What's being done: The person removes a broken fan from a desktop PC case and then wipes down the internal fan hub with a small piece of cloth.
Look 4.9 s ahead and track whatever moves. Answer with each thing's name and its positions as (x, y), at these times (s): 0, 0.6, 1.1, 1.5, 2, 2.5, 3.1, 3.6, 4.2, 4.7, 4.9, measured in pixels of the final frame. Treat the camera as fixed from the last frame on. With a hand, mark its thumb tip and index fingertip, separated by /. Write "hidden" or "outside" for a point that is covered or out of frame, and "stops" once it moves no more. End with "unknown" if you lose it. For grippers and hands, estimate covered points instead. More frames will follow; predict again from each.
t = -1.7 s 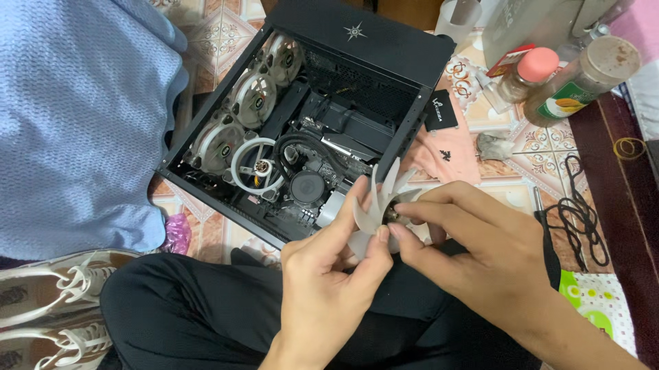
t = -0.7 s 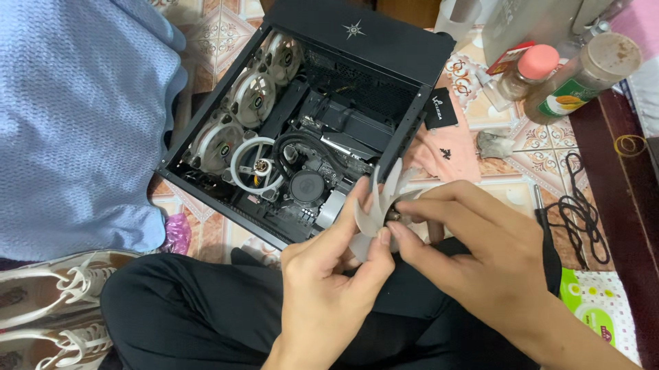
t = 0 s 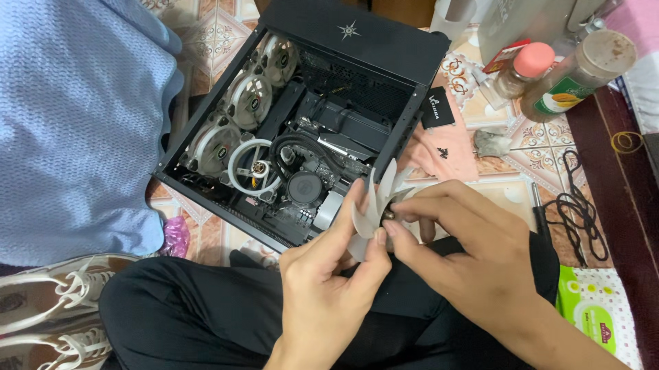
translucent white fan rotor: (380, 209) (383, 208) (379, 206) (380, 204) (381, 204) (383, 206) (390, 206) (395, 206) (393, 203) (391, 209) (392, 209)
left hand: (378, 236)/(357, 186) (383, 234)/(364, 186) (382, 231)/(359, 183) (382, 230)/(360, 183) (381, 230)/(360, 182) (385, 229)/(364, 184) (391, 233)/(372, 184) (397, 228)/(379, 184) (395, 226)/(374, 182) (390, 230)/(376, 181) (390, 227)/(380, 180)
right hand: (391, 223)/(394, 216) (397, 222)/(397, 218) (392, 220)/(396, 216) (394, 220)/(396, 215) (396, 217)/(395, 209) (398, 218)/(400, 215) (403, 215)/(408, 221) (408, 223)/(408, 214) (405, 215)/(406, 213) (407, 221)/(407, 215) (413, 237)/(409, 217)

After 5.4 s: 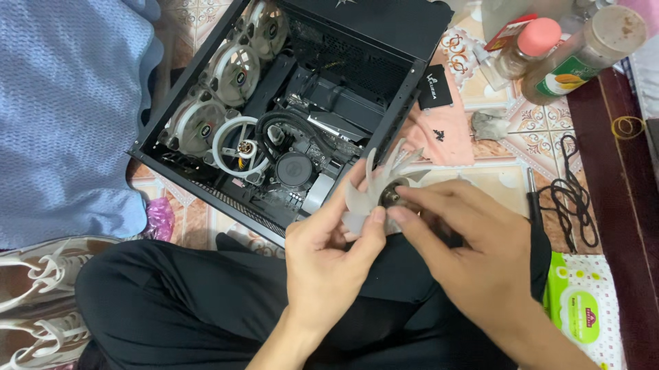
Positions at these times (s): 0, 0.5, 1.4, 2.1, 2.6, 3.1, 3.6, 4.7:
translucent white fan rotor: (385, 192) (379, 199) (377, 199) (377, 199) (377, 202) (375, 202) (374, 201) (370, 199)
left hand: (380, 215)/(360, 165) (377, 221)/(348, 181) (371, 223)/(351, 173) (374, 223)/(350, 174) (375, 225)/(355, 178) (372, 224)/(352, 181) (373, 224)/(350, 180) (367, 220)/(342, 171)
right hand: (395, 213)/(398, 192) (396, 212)/(396, 207) (394, 210)/(400, 210) (391, 214)/(392, 201) (388, 212)/(393, 207) (387, 215)/(390, 209) (386, 215)/(389, 209) (391, 213)/(392, 200)

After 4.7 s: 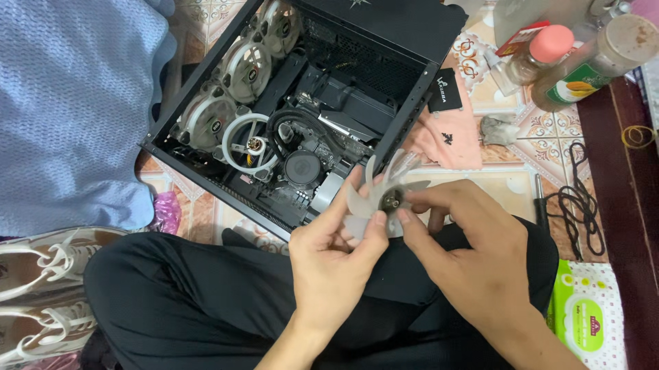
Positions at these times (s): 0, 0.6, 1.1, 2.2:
translucent white fan rotor: (385, 197) (397, 199) (438, 209) (441, 203)
black-handled screwdriver: (541, 206) (541, 206) (562, 198) (522, 258)
left hand: (381, 218)/(357, 169) (397, 219)/(377, 173) (425, 210)/(415, 175) (452, 218)/(412, 188)
right hand: (405, 212)/(407, 199) (411, 214)/(411, 208) (546, 199)/(554, 200) (514, 267)/(519, 239)

